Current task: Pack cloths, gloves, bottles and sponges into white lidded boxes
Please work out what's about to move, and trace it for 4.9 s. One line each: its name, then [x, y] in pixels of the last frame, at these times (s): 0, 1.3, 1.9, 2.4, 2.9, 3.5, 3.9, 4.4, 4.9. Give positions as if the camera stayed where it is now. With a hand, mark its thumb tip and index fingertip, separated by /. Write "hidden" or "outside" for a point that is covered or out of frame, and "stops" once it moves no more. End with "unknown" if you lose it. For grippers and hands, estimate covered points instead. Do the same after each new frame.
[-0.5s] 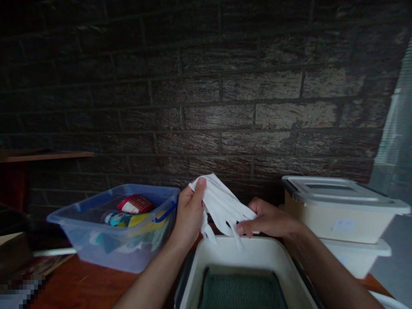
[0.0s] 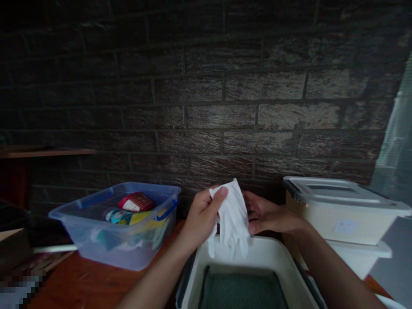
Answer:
white fabric glove: [233, 215] [241, 216] [230, 205] [239, 224] [248, 205] [245, 214] [248, 219] [255, 216] [258, 216]
white fabric glove: [212, 240] [213, 244] [201, 227] [206, 244] [226, 237] [221, 234] [223, 239] [223, 233] [224, 232]
left hand: [227, 192]/[228, 205] [235, 200]/[237, 210] [218, 185]/[220, 192] [235, 201]/[236, 215] [243, 205]/[246, 215] [233, 195]/[239, 202] [239, 201]/[240, 214] [235, 199]/[237, 213] [232, 193]/[235, 209]
right hand: [248, 235]/[232, 201] [247, 249]/[243, 235] [259, 247]/[249, 238] [242, 213]/[237, 218] [258, 180]/[257, 196] [249, 190]/[247, 202] [248, 194]/[248, 209] [255, 187]/[253, 204] [260, 181]/[259, 197]

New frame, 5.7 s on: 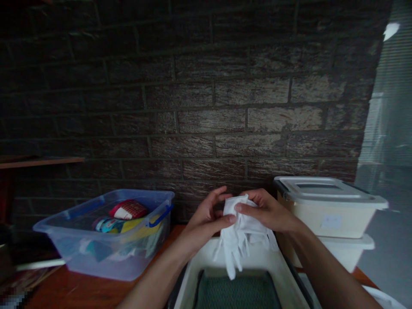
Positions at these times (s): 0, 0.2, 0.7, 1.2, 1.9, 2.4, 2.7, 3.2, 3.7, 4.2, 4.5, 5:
white fabric glove: [256, 225] [258, 232] [259, 234] [262, 233] [259, 236] [265, 250] [265, 239] [264, 255] [259, 241] [266, 219] [275, 209] [271, 221]
white fabric glove: [232, 235] [235, 232] [219, 219] [211, 208] [219, 219] [209, 204] [212, 207] [215, 211] [230, 234] [243, 208] [258, 203] [250, 211]
left hand: [238, 217]/[230, 189] [239, 219]/[236, 216] [219, 197]/[213, 206] [199, 183]/[196, 190] [218, 195]/[212, 203] [195, 182]/[194, 186] [203, 186]/[202, 191] [201, 186]/[201, 191] [231, 206]/[226, 214] [241, 219]/[243, 241] [248, 236]/[250, 245] [244, 225]/[244, 224]
right hand: [236, 210]/[235, 213] [237, 215]/[239, 216] [234, 230]/[229, 216] [241, 226]/[247, 229] [236, 242]/[233, 235] [239, 244]/[246, 246] [237, 231]/[229, 214] [237, 252]/[236, 249] [235, 217]/[230, 216] [253, 184]/[253, 191] [268, 174]/[268, 181] [253, 185]/[253, 196]

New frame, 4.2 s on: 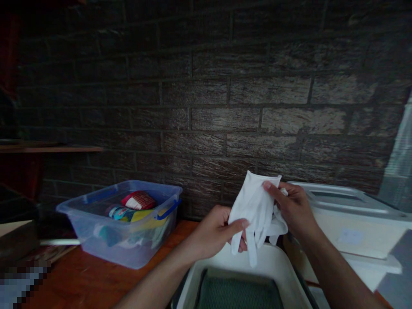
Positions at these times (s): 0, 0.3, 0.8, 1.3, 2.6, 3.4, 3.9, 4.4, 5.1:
white fabric glove: [277, 224] [288, 215] [284, 227] [289, 217] [252, 234] [255, 246] [241, 238] [244, 239] [237, 225]
white fabric glove: [254, 210] [270, 207] [261, 214] [269, 210] [228, 217] [230, 218] [229, 237] [234, 237] [230, 227]
left hand: [251, 221]/[252, 245] [258, 240]/[260, 250] [255, 228]/[254, 227] [244, 225]/[238, 236] [228, 193]/[232, 197] [232, 197]/[238, 199] [236, 201]/[246, 209] [245, 210]/[251, 215] [235, 197]/[242, 203]
right hand: [266, 186]/[265, 194] [283, 177]/[281, 185] [266, 187]/[265, 198] [281, 177]/[279, 184] [254, 210]/[248, 197] [253, 218]/[248, 208] [243, 213]/[237, 207] [246, 210]/[240, 203] [250, 202]/[254, 205]

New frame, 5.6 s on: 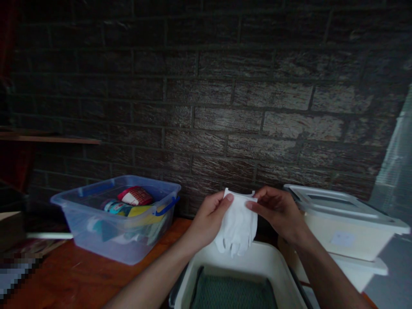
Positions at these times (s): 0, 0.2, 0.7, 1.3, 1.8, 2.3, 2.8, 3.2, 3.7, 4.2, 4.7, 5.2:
white fabric glove: [238, 223] [238, 227] [246, 255] [265, 211] [265, 217] [267, 222] [274, 217] [271, 217] [266, 225] [248, 244] [239, 224] [239, 224]
white fabric glove: [232, 225] [232, 228] [236, 256] [258, 208] [257, 213] [258, 218] [264, 214] [262, 215] [259, 222] [240, 245] [232, 227] [233, 227]
left hand: [235, 196]/[238, 208] [233, 195]/[235, 210] [244, 209]/[246, 225] [243, 209]/[247, 204] [243, 204]/[242, 213] [243, 211]/[245, 210] [241, 215]/[243, 206] [243, 217]/[245, 211] [251, 218]/[242, 226] [252, 215]/[243, 215] [236, 196]/[231, 202] [237, 197]/[232, 202]
right hand: [249, 206]/[255, 206] [249, 209]/[254, 203] [244, 218]/[243, 220] [286, 181]/[285, 186] [282, 180]/[281, 189] [281, 181]/[281, 189] [292, 177]/[291, 183] [286, 180]/[285, 184] [278, 184]/[278, 193] [250, 213]/[244, 205] [256, 204]/[261, 196] [255, 204]/[259, 203]

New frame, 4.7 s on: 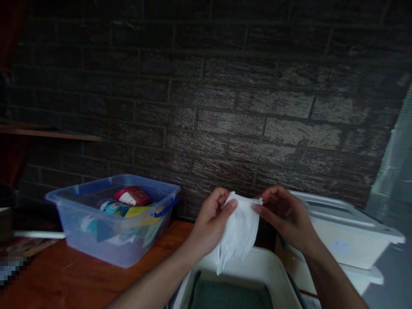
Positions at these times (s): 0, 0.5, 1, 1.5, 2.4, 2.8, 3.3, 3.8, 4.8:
white fabric glove: [240, 227] [241, 228] [245, 228] [247, 252] [266, 225] [273, 225] [281, 231] [270, 237] [254, 255]
white fabric glove: [234, 231] [235, 231] [240, 230] [239, 251] [258, 223] [264, 216] [266, 222] [262, 235] [244, 255]
left hand: [238, 200]/[232, 205] [239, 201]/[234, 205] [241, 202]/[233, 207] [253, 219]/[243, 220] [244, 219]/[243, 230] [243, 216]/[244, 224] [247, 228]/[246, 229] [255, 228]/[255, 236] unknown
right hand: [258, 208]/[262, 201] [257, 208]/[260, 207] [262, 204]/[267, 204] [249, 222]/[250, 231] [275, 193]/[278, 205] [289, 192]/[284, 199] [288, 191]/[283, 199] [274, 195]/[275, 208] [252, 215]/[240, 209]

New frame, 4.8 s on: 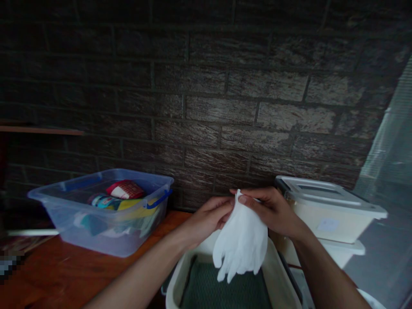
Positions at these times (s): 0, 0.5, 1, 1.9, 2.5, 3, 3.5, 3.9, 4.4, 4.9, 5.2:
white fabric glove: [243, 239] [241, 246] [248, 204] [250, 247] [238, 223] [237, 226] [238, 225] [233, 221] [233, 218] [230, 231] [231, 231]
white fabric glove: [234, 239] [233, 242] [222, 203] [222, 204] [224, 217] [224, 219] [225, 220] [223, 218] [226, 216] [223, 230] [225, 230]
right hand: [242, 201]/[231, 196] [243, 199]/[233, 189] [265, 199]/[256, 190] [258, 223]/[250, 208] [245, 196]/[245, 191] [244, 199]/[243, 193] [244, 196]/[243, 190] [246, 194]/[249, 188] [246, 195]/[243, 192] [241, 203]/[237, 199] [238, 204]/[236, 205]

